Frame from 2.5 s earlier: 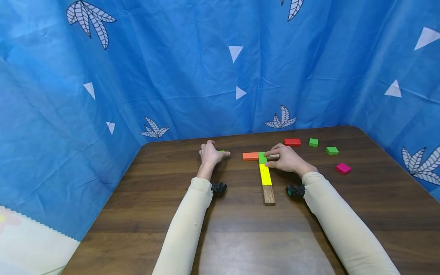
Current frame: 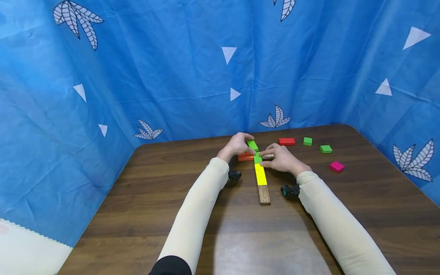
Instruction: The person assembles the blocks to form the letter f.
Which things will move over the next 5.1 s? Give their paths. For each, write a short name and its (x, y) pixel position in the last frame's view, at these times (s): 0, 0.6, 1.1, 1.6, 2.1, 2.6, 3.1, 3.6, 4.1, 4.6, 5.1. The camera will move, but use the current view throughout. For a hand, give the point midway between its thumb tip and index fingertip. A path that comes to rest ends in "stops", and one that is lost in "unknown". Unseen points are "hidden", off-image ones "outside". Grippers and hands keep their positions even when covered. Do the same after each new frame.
left hand: (255, 146) (258, 146) (258, 147) (258, 146) (258, 148) (254, 150) (254, 154) stops
right hand: (261, 161) (260, 161) (261, 161) (261, 161) (261, 161) (261, 161) (260, 160) (260, 161) (261, 157) (277, 141) (284, 139)

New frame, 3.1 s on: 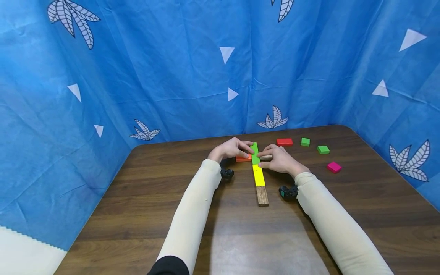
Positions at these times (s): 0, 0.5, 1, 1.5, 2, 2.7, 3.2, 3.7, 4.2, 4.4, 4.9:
red rectangular block: (285, 142) (285, 142) (285, 142) (285, 142) (285, 142) (283, 141) (282, 141) (280, 142) (278, 142) (276, 141) (268, 137)
right hand: (259, 161) (259, 161) (259, 158) (275, 141) (282, 140) (284, 141) (286, 142) (280, 143) (276, 142) (275, 141) (267, 137)

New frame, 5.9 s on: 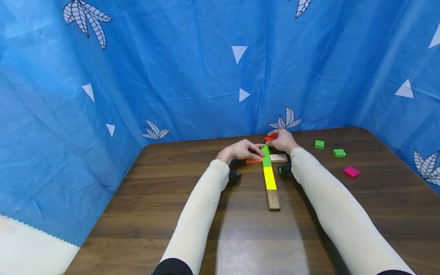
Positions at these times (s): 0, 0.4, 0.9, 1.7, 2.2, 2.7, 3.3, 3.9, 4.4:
right hand: (268, 139) (268, 140) (268, 139) (268, 139) (269, 138) (272, 137) (280, 140) (307, 143) (320, 145)

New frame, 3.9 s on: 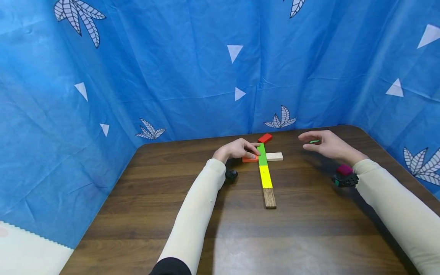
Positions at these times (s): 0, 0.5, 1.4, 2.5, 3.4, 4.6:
small green square block: (333, 151) (333, 151) (333, 151) (336, 148) (320, 139) (288, 132)
right hand: (302, 141) (314, 143) (334, 147) (337, 148) (319, 140) (287, 131)

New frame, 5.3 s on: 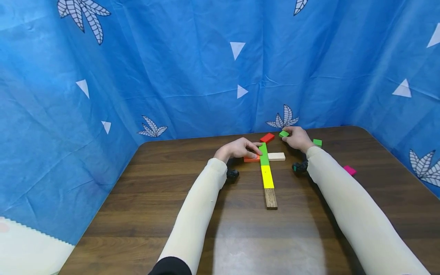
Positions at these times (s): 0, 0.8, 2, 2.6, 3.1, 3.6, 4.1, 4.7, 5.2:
right hand: (284, 133) (282, 133) (281, 133) (280, 133) (281, 133) (285, 130) (295, 133) (312, 136) (327, 140)

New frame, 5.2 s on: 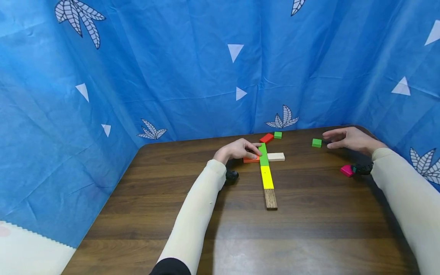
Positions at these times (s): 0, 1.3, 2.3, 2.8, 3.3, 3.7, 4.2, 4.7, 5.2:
small green square block: (317, 143) (317, 143) (310, 137) (295, 137) (288, 139) (287, 139) (286, 140) (286, 139) (287, 142)
right hand: (327, 141) (321, 143) (314, 137) (299, 136) (293, 139) stops

